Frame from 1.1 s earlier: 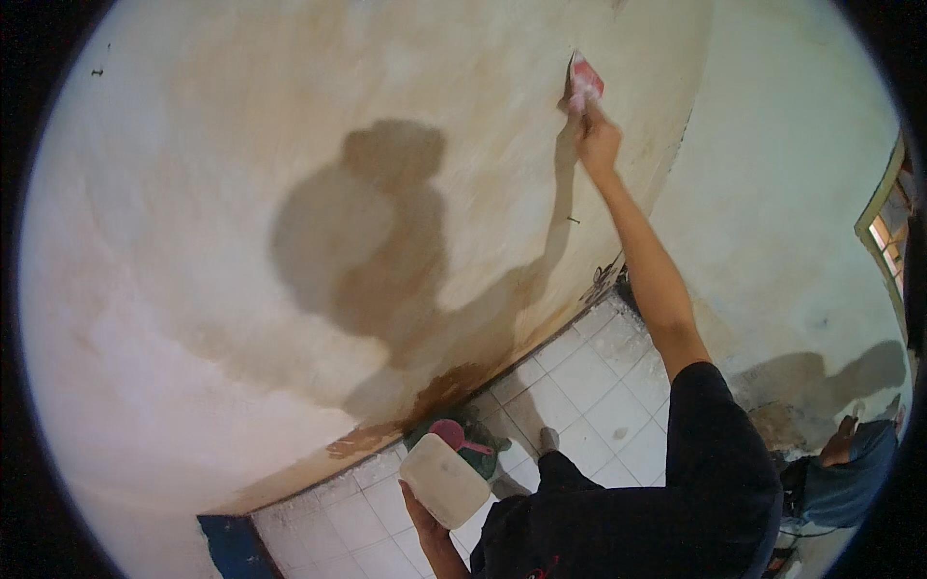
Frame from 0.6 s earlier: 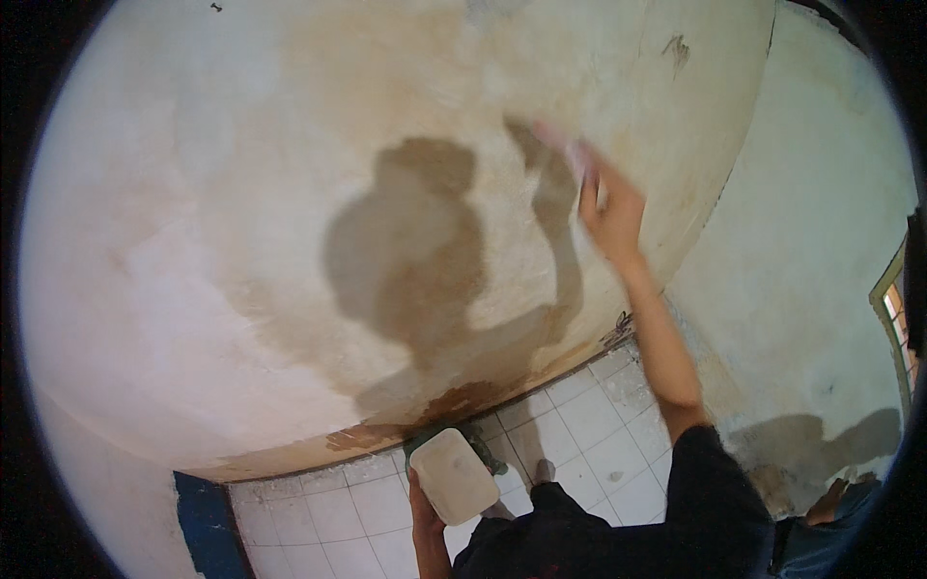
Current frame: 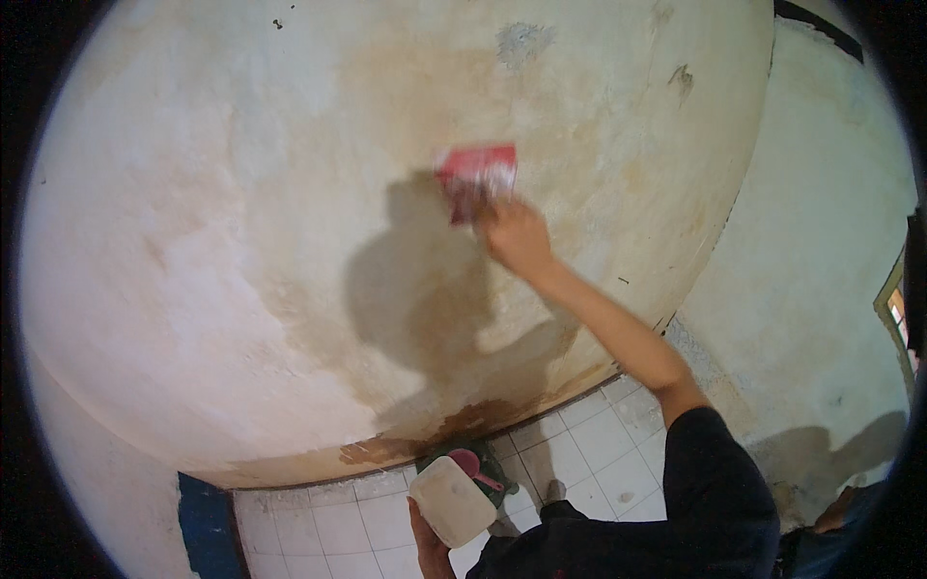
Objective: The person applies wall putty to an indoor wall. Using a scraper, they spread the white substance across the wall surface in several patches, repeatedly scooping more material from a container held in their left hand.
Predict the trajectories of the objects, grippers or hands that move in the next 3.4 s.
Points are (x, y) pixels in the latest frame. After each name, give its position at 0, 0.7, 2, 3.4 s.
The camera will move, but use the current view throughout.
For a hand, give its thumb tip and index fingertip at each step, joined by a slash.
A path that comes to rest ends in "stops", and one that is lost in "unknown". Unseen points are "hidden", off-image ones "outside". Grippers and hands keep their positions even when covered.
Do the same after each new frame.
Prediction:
red plastic putty scraper: (478, 177) (563, 83) (648, 183) (569, 300)
white rectangular putty container: (452, 501) (441, 509) (488, 459) (486, 463)
left hand: (405, 499)/(431, 482) (396, 509)/(421, 491) (445, 448)/(478, 431) (448, 456)/(468, 442)
right hand: (488, 221)/(478, 200) (566, 124)/(563, 104) (657, 196)/(651, 193) (590, 329)/(585, 315)

